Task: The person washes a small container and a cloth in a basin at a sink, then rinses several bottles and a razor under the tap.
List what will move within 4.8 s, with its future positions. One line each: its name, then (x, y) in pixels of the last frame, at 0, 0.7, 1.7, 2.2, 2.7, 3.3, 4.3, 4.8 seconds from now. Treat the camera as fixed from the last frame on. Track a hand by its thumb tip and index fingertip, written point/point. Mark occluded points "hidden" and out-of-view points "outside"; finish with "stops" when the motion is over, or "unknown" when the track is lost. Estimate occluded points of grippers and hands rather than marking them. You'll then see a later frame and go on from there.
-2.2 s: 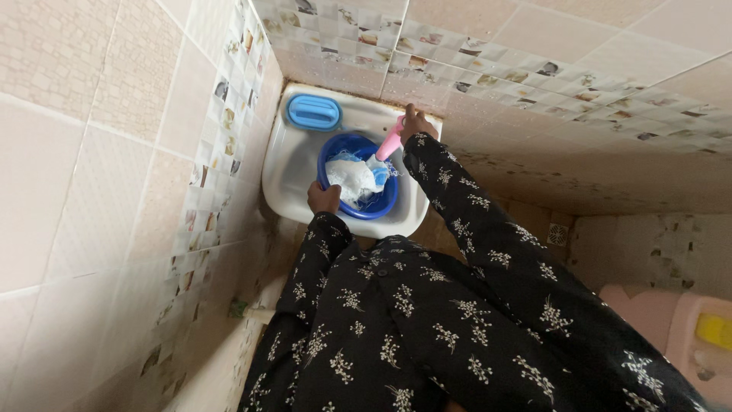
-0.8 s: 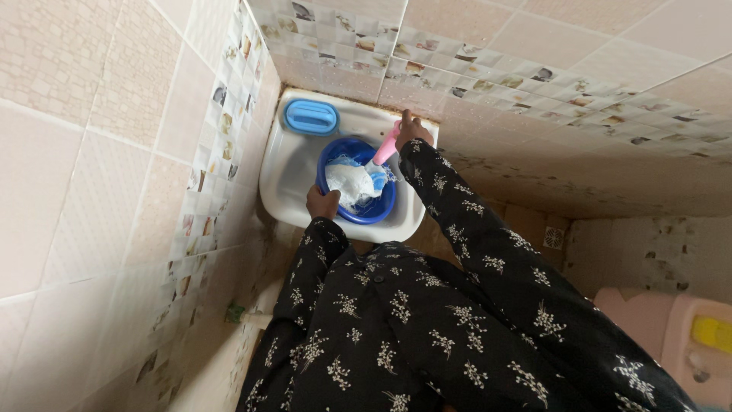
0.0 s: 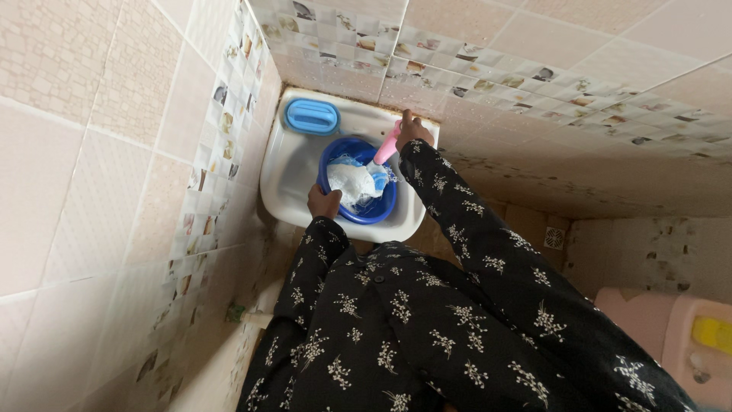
blue plastic basin: (358, 181) (358, 181) (359, 182) (358, 183) (358, 184) (359, 178) (377, 181) (377, 181)
pink tap knob: (403, 126) (403, 127) (403, 128) (402, 130) (402, 131) (409, 126) (426, 125) (426, 125)
left hand: (336, 192)/(331, 192) (337, 192)/(332, 192) (334, 193)/(330, 189) (334, 194)/(328, 191) (333, 194)/(327, 193) (337, 196)/(323, 188) (354, 194)/(356, 183) (363, 197)/(360, 187)
right hand: (397, 137)/(406, 117) (398, 138)/(406, 118) (397, 139)/(406, 119) (398, 141)/(408, 121) (397, 142)/(407, 120) (402, 137)/(416, 116) (363, 198)/(367, 195) (361, 210)/(364, 206)

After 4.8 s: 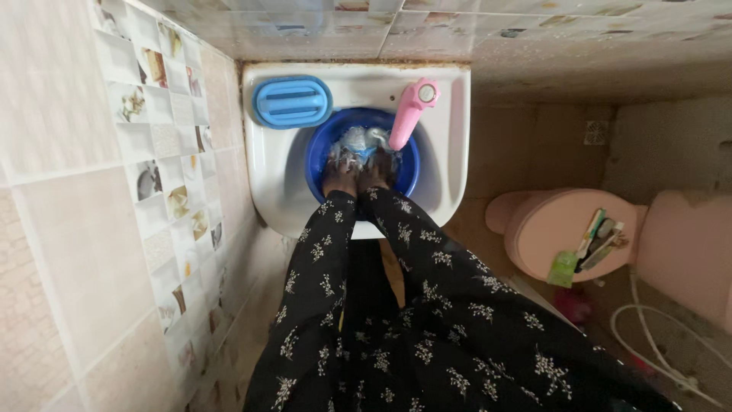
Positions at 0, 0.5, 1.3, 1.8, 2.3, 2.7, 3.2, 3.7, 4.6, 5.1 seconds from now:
frayed white and blue cloth: (360, 147) (358, 165) (359, 151) (360, 147) (359, 184) (358, 177) (359, 158) (366, 167) (364, 175) (364, 176)
pink tap knob: (427, 93) (427, 93) (427, 93) (427, 93) (427, 93) (427, 93) (427, 93) (427, 93) (402, 109) (408, 114)
left hand: (355, 164)/(349, 148) (347, 155)/(327, 144) (363, 178)/(366, 158) (353, 170)/(353, 148) (351, 191)/(353, 177) (331, 194)/(309, 175) (355, 180)/(361, 160) (355, 180)/(361, 160) (363, 189)/(355, 173) (347, 177)/(349, 175)
right hand: (356, 174)/(359, 167) (371, 182)/(371, 170) (364, 186)/(364, 164) (365, 177)/(368, 165) (378, 181)/(379, 163) (378, 177)/(401, 155) (361, 192)/(362, 174) (376, 185)/(374, 172) (384, 106)/(403, 83) (407, 136)/(413, 135)

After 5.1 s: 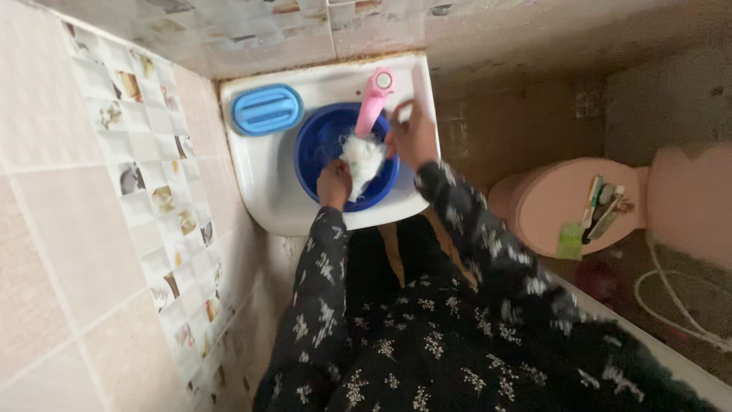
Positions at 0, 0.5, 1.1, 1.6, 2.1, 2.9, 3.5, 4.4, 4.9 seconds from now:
frayed white and blue cloth: (361, 162) (339, 168) (347, 163) (344, 157) (348, 165) (346, 151) (346, 195) (348, 221) (336, 197)
left hand: (345, 165)/(346, 163) (338, 181)/(323, 157) (358, 184)/(347, 163) (348, 168)/(337, 151) (339, 180)/(328, 165) (355, 173)/(338, 158) (331, 180)/(346, 176) (338, 234)/(353, 212) (367, 216)/(364, 213)
right hand: (389, 115)/(396, 113) (356, 188)/(342, 162) (366, 196)/(358, 184) (361, 177)/(354, 165) (364, 186)/(356, 157) (360, 176)/(352, 163) (366, 215)/(361, 212) (386, 189)/(358, 177) (345, 186)/(338, 170)

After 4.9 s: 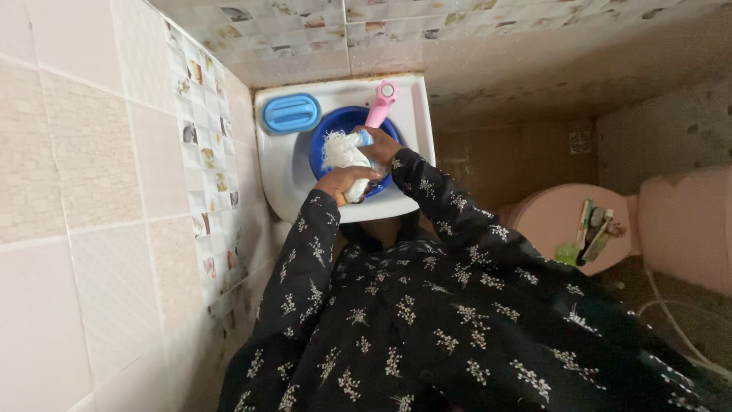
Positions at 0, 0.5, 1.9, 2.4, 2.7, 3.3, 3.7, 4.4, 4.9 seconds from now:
blue plastic basin: (356, 152) (356, 152) (356, 152) (356, 152) (356, 152) (356, 152) (364, 156) (375, 168) (378, 170)
frayed white and blue cloth: (348, 159) (350, 142) (352, 130) (349, 130) (349, 130) (351, 151) (305, 187) (288, 191) (301, 182)
left hand: (374, 175)/(371, 176) (367, 156)/(357, 157) (383, 150)/(374, 149) (380, 154)/(364, 163) (381, 158)/(364, 164) (353, 178)/(329, 160) (325, 187)/(306, 191) (307, 186)/(292, 188) (324, 184)/(306, 187)
right hand: (356, 149)/(350, 137) (349, 135)/(359, 126) (327, 137)/(355, 132) (339, 126)/(357, 133) (341, 126)/(359, 131) (374, 132)/(371, 139) (392, 172)/(407, 157) (396, 165)/(412, 160) (390, 159)/(404, 163)

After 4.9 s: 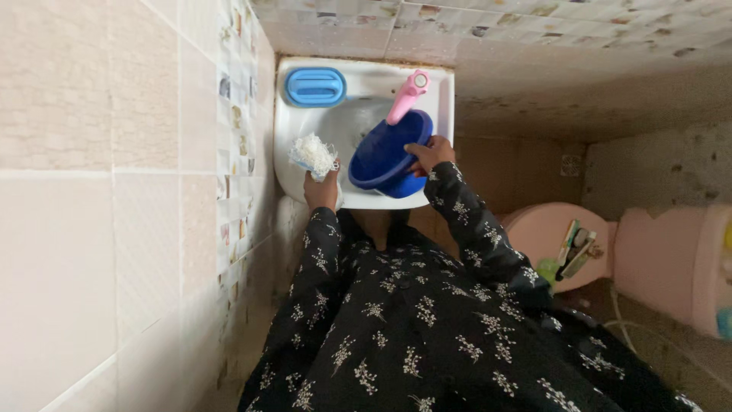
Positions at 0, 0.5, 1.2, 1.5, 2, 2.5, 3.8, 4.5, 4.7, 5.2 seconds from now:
blue plastic basin: (392, 154) (400, 159) (400, 164) (403, 165) (406, 167) (422, 165) (532, 219) (589, 244) (592, 238) (600, 219)
frayed white and blue cloth: (313, 158) (316, 159) (318, 161) (320, 159) (321, 161) (319, 161) (464, 203) (569, 211) (570, 209) (607, 215)
left hand: (338, 162)/(317, 164) (338, 161)/(323, 163) (342, 164)/(327, 165) (343, 163)/(328, 164) (344, 163)/(329, 164) (342, 164)/(326, 163) (485, 201)/(460, 194) (577, 224)/(563, 219) (575, 224)/(565, 218) (611, 234)/(598, 224)
right hand: (408, 145)/(420, 150) (387, 142)/(399, 147) (380, 153)/(389, 160) (380, 153)/(391, 159) (382, 159)/(392, 164) (389, 165)/(407, 168) (533, 255)/(533, 246) (575, 263)/(583, 267) (580, 258)/(584, 261) (585, 261)/(582, 264)

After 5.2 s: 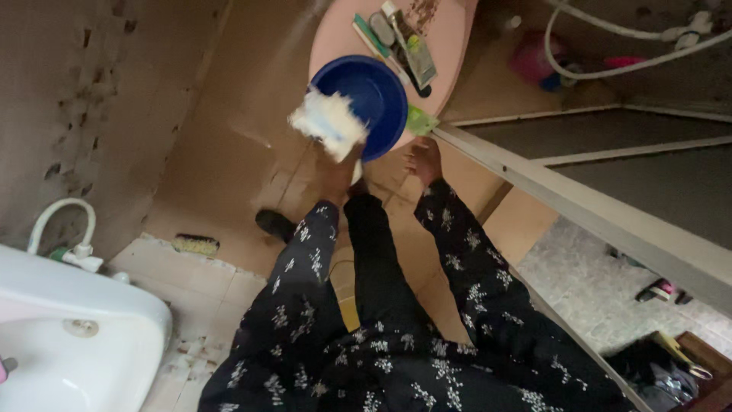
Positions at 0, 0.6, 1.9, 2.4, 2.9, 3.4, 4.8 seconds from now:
frayed white and blue cloth: (329, 125) (358, 90) (342, 104) (342, 104) (342, 104) (342, 104) hidden
green squeeze tube: (420, 120) (420, 107) (123, 298) (89, 313) (300, 222) (395, 164) (255, 225)
left hand: (363, 145)/(346, 130) (368, 117)/(348, 107) (38, 401)/(33, 379) (10, 394)/(3, 379) (289, 271)/(283, 253) (424, 167)/(417, 155) (216, 276)/(214, 261)
right hand: (411, 142)/(418, 137) (414, 112)/(427, 89) (90, 383)/(61, 372) (56, 392)/(22, 354) (332, 229)/(322, 210) (438, 155)/(433, 149) (316, 144)/(259, 135)

